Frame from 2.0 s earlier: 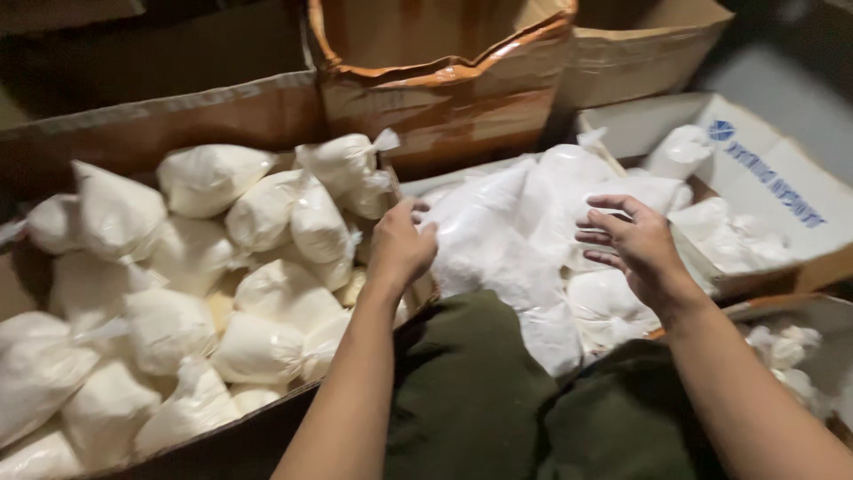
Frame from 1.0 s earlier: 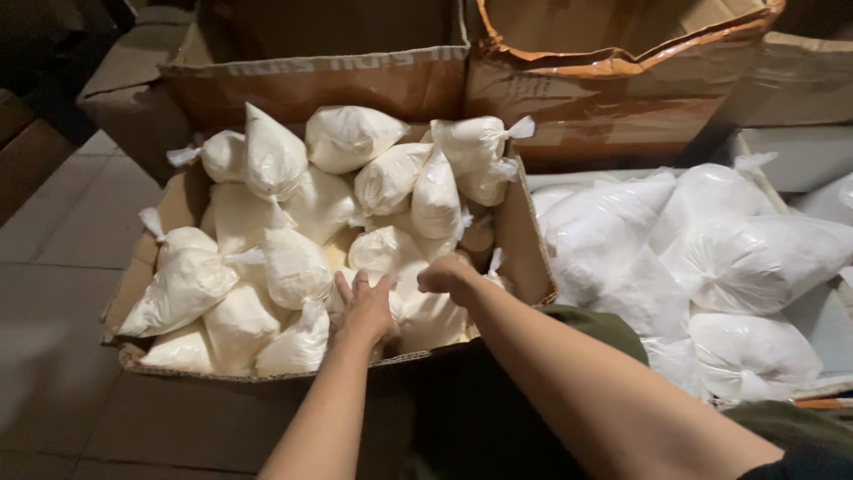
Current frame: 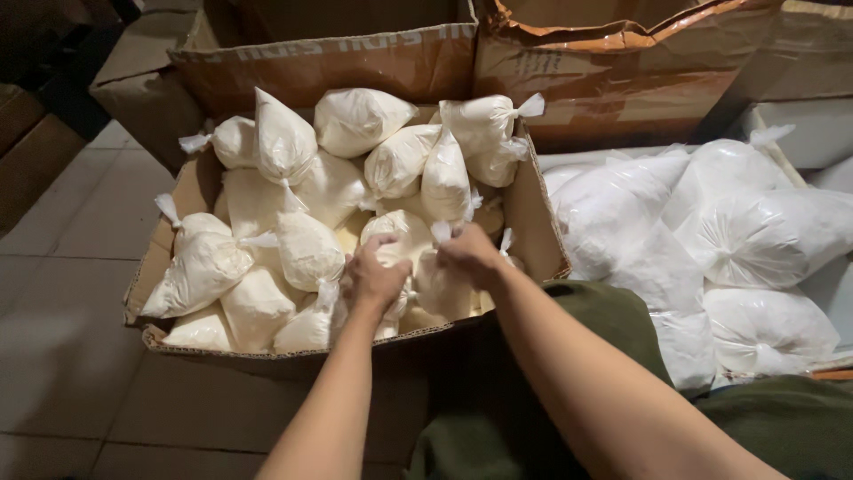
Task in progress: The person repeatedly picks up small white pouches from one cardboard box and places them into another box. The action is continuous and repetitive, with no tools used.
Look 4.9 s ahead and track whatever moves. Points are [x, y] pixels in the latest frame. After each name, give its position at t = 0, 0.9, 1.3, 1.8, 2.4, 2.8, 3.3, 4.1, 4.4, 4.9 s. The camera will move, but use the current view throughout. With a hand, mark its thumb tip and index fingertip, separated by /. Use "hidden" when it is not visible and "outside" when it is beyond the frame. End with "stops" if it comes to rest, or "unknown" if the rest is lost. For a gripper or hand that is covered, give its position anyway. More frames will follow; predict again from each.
small white powder pouch: [445, 283] [415, 264] [423, 259] [484, 244] [747, 232] outside outside outside outside outside
left hand: [409, 263]/[394, 236] [395, 244]/[388, 232] [383, 226]/[389, 247] [403, 187]/[413, 222] [590, 131]/[590, 174] [772, 168]/[721, 206] outside/[847, 268] outside outside outside
right hand: [442, 256]/[439, 254] [411, 237]/[394, 226] [419, 224]/[407, 228] [500, 187]/[467, 202] [725, 182]/[664, 172] outside/[824, 216] outside outside outside outside

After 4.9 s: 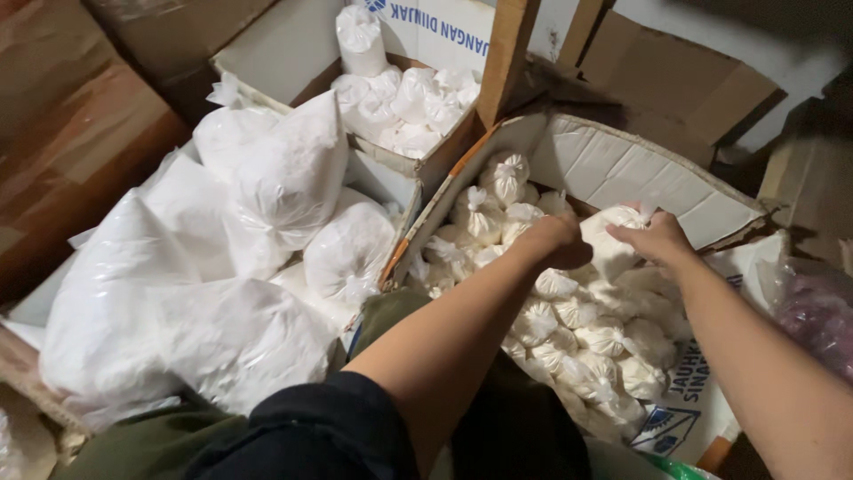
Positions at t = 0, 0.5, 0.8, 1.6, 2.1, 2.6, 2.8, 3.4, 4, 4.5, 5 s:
small white powder pouch: [613, 237] [627, 245] [635, 238] [650, 253] [661, 253] [661, 253] [661, 253] [661, 253] hidden hidden hidden
left hand: [582, 249]/[568, 236] [597, 264]/[590, 239] [589, 293]/[587, 279] [588, 291]/[586, 281] [579, 299]/[582, 287] [583, 319]/[585, 297] [581, 322]/[585, 303] [587, 305]/[594, 286] [438, 248]/[443, 220] [47, 380]/[56, 343] outside
right hand: [610, 231]/[620, 211] [637, 261]/[614, 244] [598, 251]/[594, 252] [590, 274]/[588, 275] [607, 276]/[615, 256] [604, 284]/[611, 264] [605, 271]/[614, 260] [644, 258]/[647, 258] [623, 280]/[640, 286] [575, 198]/[554, 248] [216, 267]/[225, 252]

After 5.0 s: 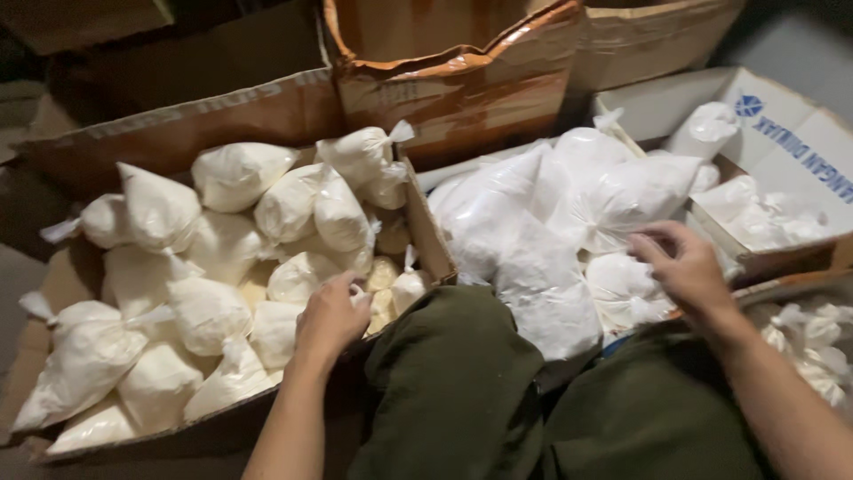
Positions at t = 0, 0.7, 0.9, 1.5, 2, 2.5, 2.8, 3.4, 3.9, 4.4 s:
small white powder pouch: [409, 287] [399, 292] [398, 294] [365, 292] [318, 278] [340, 285] [334, 280] [359, 270] [440, 224] [567, 223]
left hand: [369, 296]/[360, 279] [349, 303]/[338, 304] [348, 301]/[336, 306] [351, 321]/[321, 272] [332, 295]/[291, 276] [295, 271]/[322, 303] [343, 284]/[315, 272] [361, 301]/[360, 253] [402, 207]/[416, 223] [576, 220]/[560, 228]
right hand: [635, 241]/[633, 235] [379, 284]/[391, 265] [403, 301]/[396, 275] [362, 285]/[344, 257] [322, 243]/[309, 208] [335, 283]/[331, 266] [331, 280]/[316, 260] [363, 246]/[364, 239] [481, 178]/[463, 183] [655, 176]/[585, 181]

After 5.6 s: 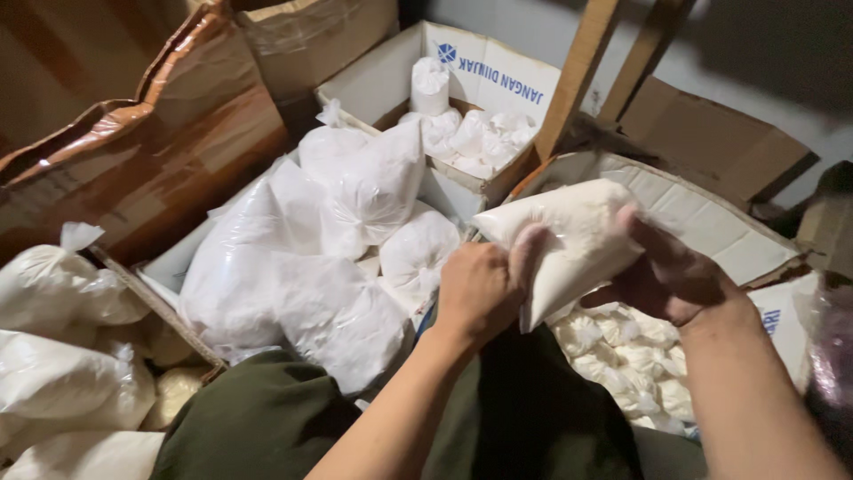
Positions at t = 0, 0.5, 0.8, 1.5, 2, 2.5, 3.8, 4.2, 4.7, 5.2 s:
small white powder pouch: [566, 244] [694, 246] [703, 256] [657, 278] hidden hidden hidden hidden hidden hidden
left hand: [538, 235]/[505, 283] [628, 270]/[629, 260] [655, 319]/[630, 289] [635, 281]/[641, 254] [628, 303]/[629, 286] [618, 309]/[620, 294] [611, 308]/[616, 297] [616, 300]/[619, 295] [619, 303]/[615, 295] [630, 316]/[625, 306]
right hand: [642, 223]/[572, 209] [724, 214]/[716, 204] [715, 230]/[717, 232] [662, 258]/[649, 261] [610, 302]/[609, 301] [610, 312]/[614, 314] [660, 279]/[644, 275] [615, 289]/[614, 297] [614, 300]/[610, 305] [601, 307]/[597, 311]

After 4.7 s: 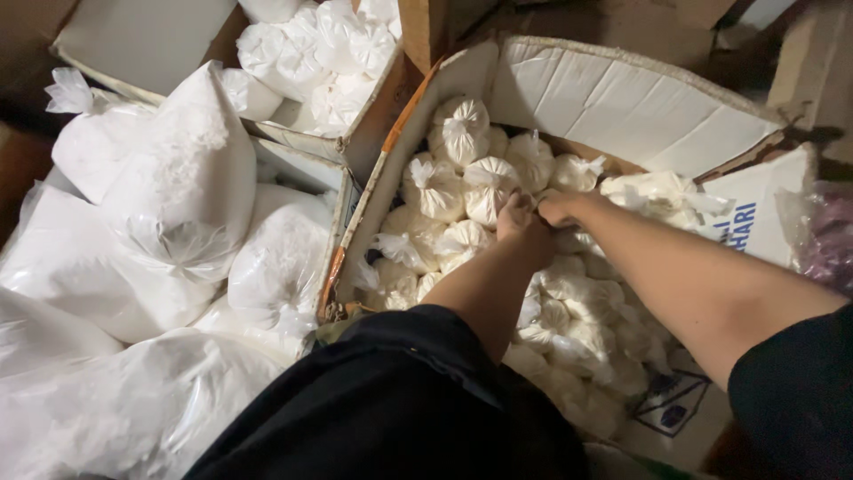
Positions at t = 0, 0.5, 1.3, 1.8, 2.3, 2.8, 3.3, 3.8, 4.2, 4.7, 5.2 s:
left hand: [545, 242]/[542, 228] [558, 261]/[553, 243] [510, 343]/[515, 314] [393, 379]/[400, 340] outside outside outside outside outside outside outside
right hand: [550, 214]/[548, 218] [535, 229]/[532, 233] [529, 295]/[535, 293] [505, 326]/[507, 302] [446, 327]/[446, 311] [182, 354]/[182, 313] outside outside outside outside outside

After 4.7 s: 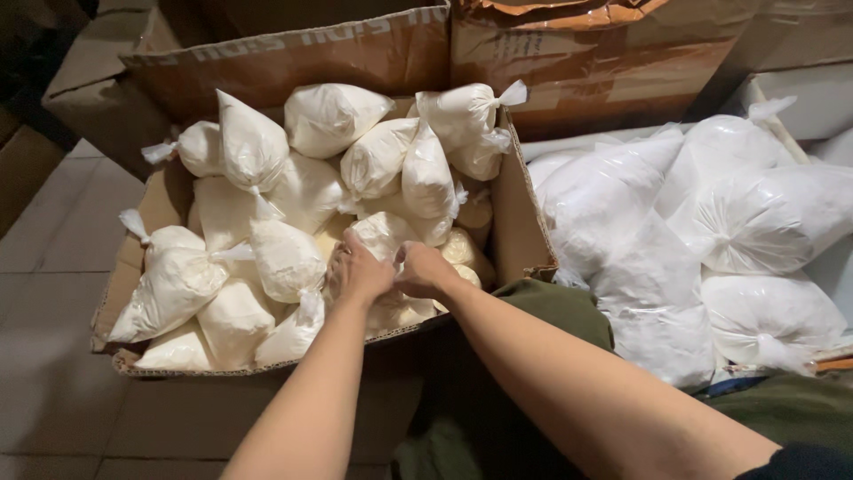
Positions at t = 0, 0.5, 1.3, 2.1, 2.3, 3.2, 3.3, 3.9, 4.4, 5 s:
plump white powder bag: [381, 237] [381, 237] [424, 256] [386, 227] [377, 225] [393, 217] [393, 215] [382, 224] [440, 218] [620, 259]
small white powder pouch: [384, 296] [385, 301] [410, 304] stops
left hand: [395, 256]/[348, 233] [390, 237]/[343, 225] [425, 252]/[411, 247] [343, 221]/[341, 217] [324, 223]/[331, 221] [340, 205]/[377, 197] [347, 206]/[379, 197] [351, 204]/[372, 197] [423, 174]/[448, 173] [657, 196]/[664, 191]
right hand: [394, 283]/[402, 264] [411, 268]/[421, 248] [436, 256]/[435, 250] [399, 240]/[414, 204] [393, 242]/[443, 193] [405, 214]/[407, 207] [402, 213]/[404, 200] [397, 235]/[405, 214] [501, 204]/[469, 205] [698, 293]/[647, 258]

